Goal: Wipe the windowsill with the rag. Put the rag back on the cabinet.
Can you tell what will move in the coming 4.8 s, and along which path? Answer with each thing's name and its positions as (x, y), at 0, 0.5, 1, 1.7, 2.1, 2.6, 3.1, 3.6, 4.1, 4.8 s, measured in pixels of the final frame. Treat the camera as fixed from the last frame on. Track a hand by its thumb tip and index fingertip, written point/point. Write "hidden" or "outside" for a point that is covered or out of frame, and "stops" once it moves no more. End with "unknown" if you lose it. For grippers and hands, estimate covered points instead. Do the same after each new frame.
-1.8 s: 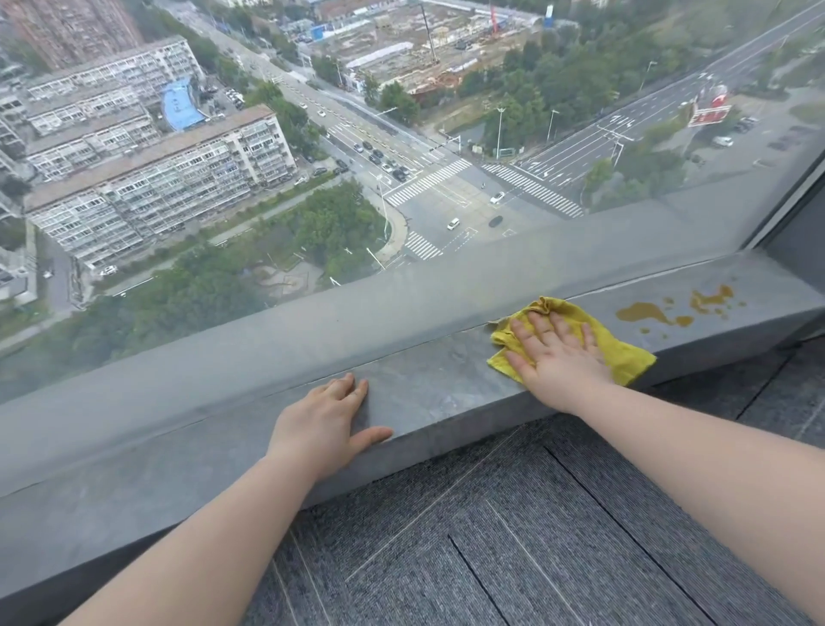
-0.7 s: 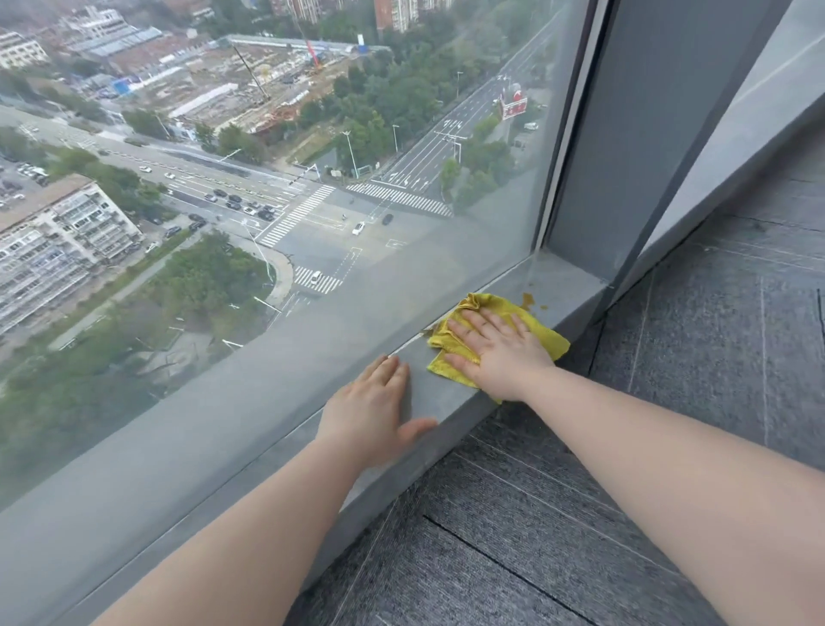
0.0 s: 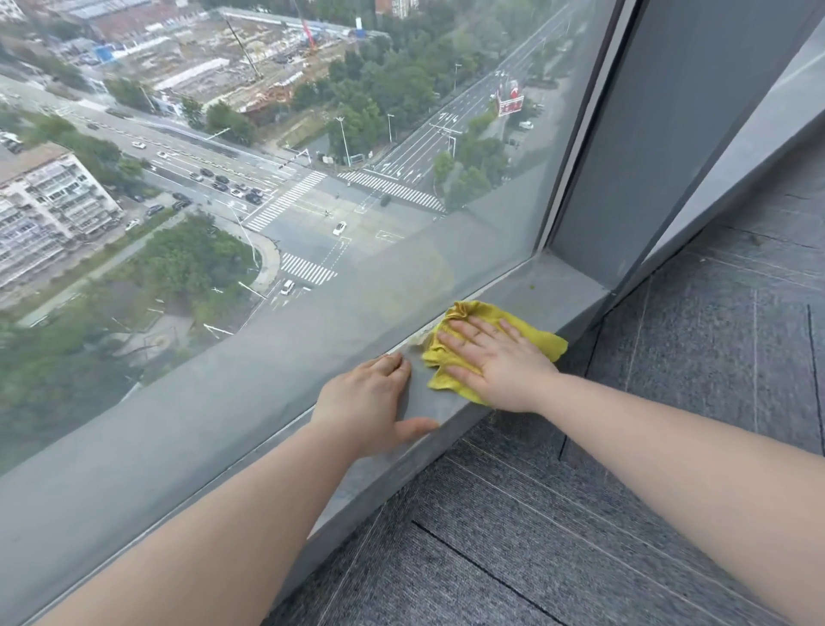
yellow rag: (490, 346) (510, 354) (538, 353) (478, 559) outside hidden hidden hidden hidden hidden
left hand: (441, 416)/(412, 343) (404, 477)/(380, 390) (359, 498)/(348, 470) outside/(250, 621) unknown
right hand: (448, 363)/(440, 324) (459, 359)/(458, 323) (503, 355)/(512, 330) (476, 508)/(458, 516) outside unknown

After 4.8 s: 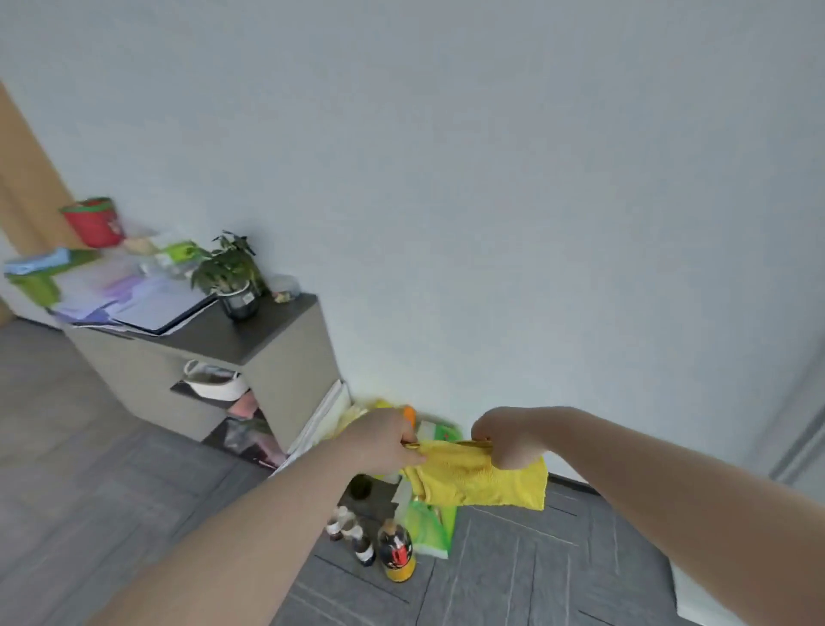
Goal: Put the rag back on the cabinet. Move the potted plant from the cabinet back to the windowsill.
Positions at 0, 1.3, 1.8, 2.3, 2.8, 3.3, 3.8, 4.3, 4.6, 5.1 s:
yellow rag: (474, 478) (226, 355) (233, 323) (237, 347) (231, 352) (231, 351) (231, 351) (231, 351) hidden hidden
leafy potted plant: (232, 279) (232, 279) (232, 279) (232, 279) (232, 279) (242, 271) (242, 256) (285, 230) (344, 245) (521, 435)
left hand: (427, 452)/(397, 457) (175, 321)/(175, 326) (184, 286)/(175, 291) (186, 306)/(190, 311) (192, 301)/(195, 307) (218, 286)/(229, 277) (220, 274)/(235, 263) (253, 258)/(272, 249) (303, 285)/(327, 271) (419, 461)/(484, 462)
right hand: (508, 446)/(492, 455) (225, 314)/(230, 322) (231, 288)/(232, 295) (217, 311)/(220, 317) (219, 306)/(227, 311) (221, 286)/(245, 278) (220, 274)/(228, 269) (254, 259)/(271, 254) (300, 284)/(322, 281) (430, 476)/(459, 486)

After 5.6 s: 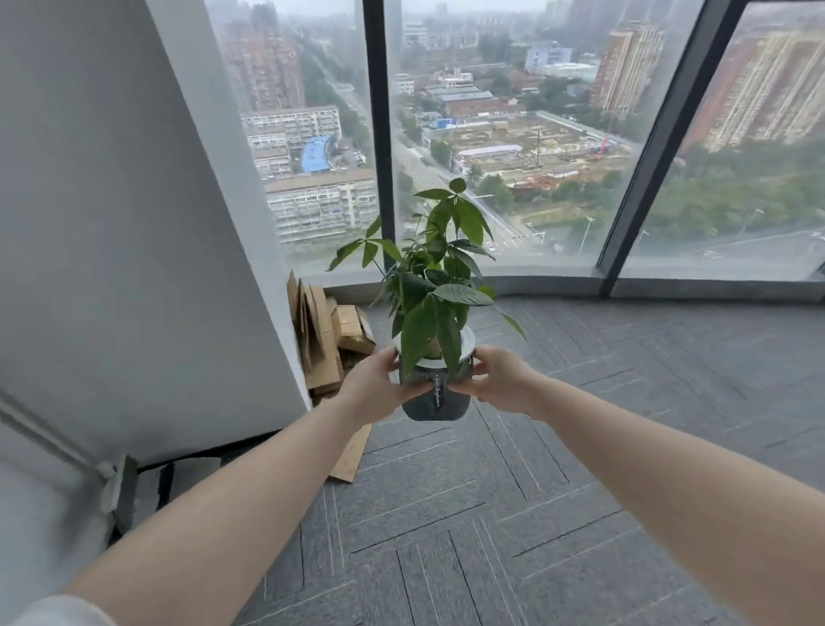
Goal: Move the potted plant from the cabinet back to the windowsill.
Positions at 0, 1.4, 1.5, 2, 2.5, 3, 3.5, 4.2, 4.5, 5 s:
leafy potted plant: (436, 316) (577, 132) (576, 131) (575, 133) (569, 159) (559, 217) (557, 234) stops
left hand: (432, 382)/(423, 354) (565, 178)/(561, 177) (565, 176)/(561, 175) (563, 171)/(558, 173) (560, 193)/(557, 193) (551, 241)/(548, 241) (546, 257)/(546, 255) (545, 259)/(546, 258) (545, 258)/(546, 256) (545, 267)/(540, 267)
right hand: (447, 384)/(450, 369) (571, 178)/(573, 179) (571, 176)/(573, 175) (569, 172)/(570, 172) (566, 194)/(569, 191) (557, 245)/(557, 244) (556, 259)/(556, 257) (557, 262)/(556, 259) (557, 262)/(557, 261) (557, 268)/(562, 270)

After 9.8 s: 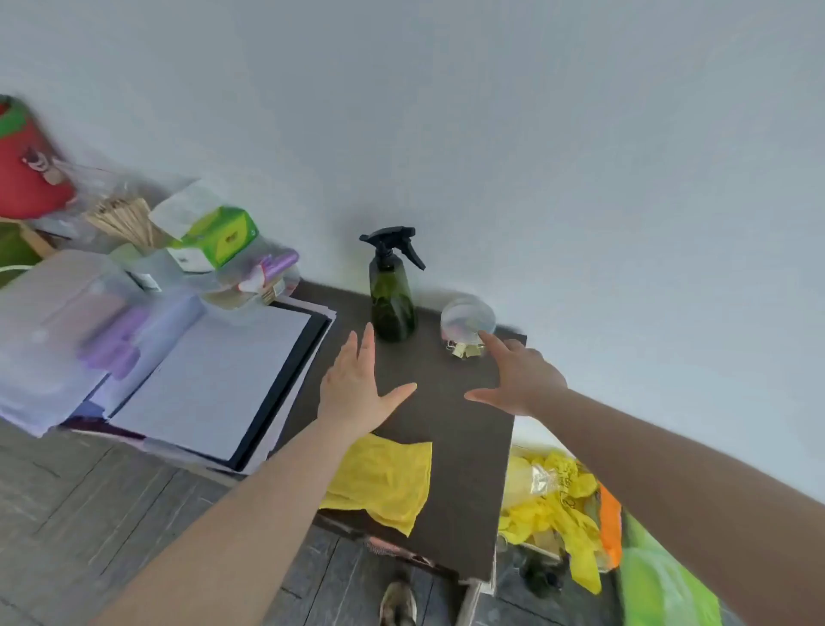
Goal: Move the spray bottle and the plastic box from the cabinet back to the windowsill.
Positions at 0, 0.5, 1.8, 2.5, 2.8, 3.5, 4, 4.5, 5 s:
green spray bottle: (392, 287) (391, 281) (700, 368) hidden hidden hidden hidden hidden hidden
round clear plastic box: (467, 327) (464, 325) (792, 483) hidden hidden hidden hidden hidden hidden
left hand: (415, 381)/(364, 321) (408, 301)/(375, 267) (744, 417)/(703, 331) unknown
right hand: (466, 394)/(482, 328) (440, 336)/(488, 298) (776, 491)/outside unknown

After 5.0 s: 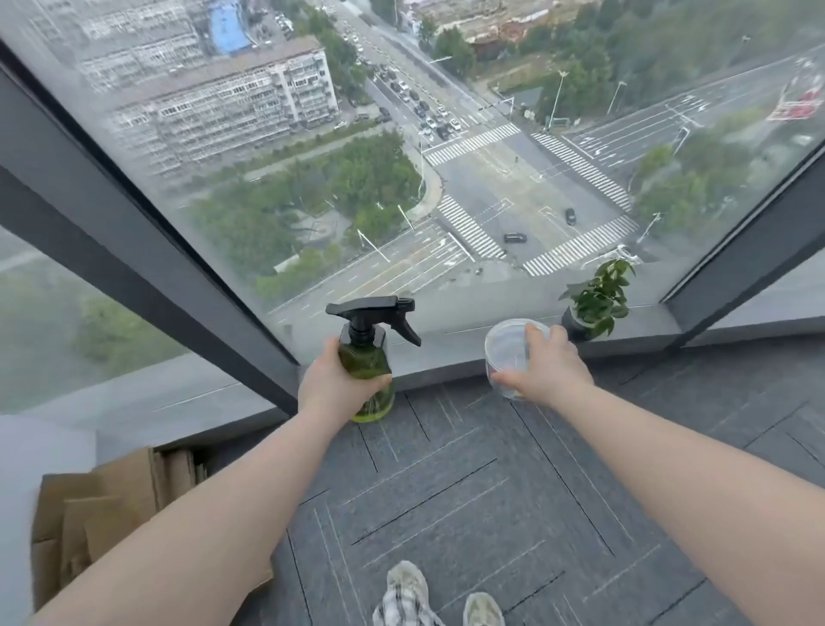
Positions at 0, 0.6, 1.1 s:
green spray bottle: (366, 361) (398, 343) (396, 345)
round clear plastic box: (514, 355) (473, 335) (467, 342)
left hand: (392, 373)/(351, 344) (414, 349)/(387, 334) (411, 352)/(391, 340)
right hand: (491, 374)/(527, 328) (460, 345)/(481, 319) (454, 351)/(474, 328)

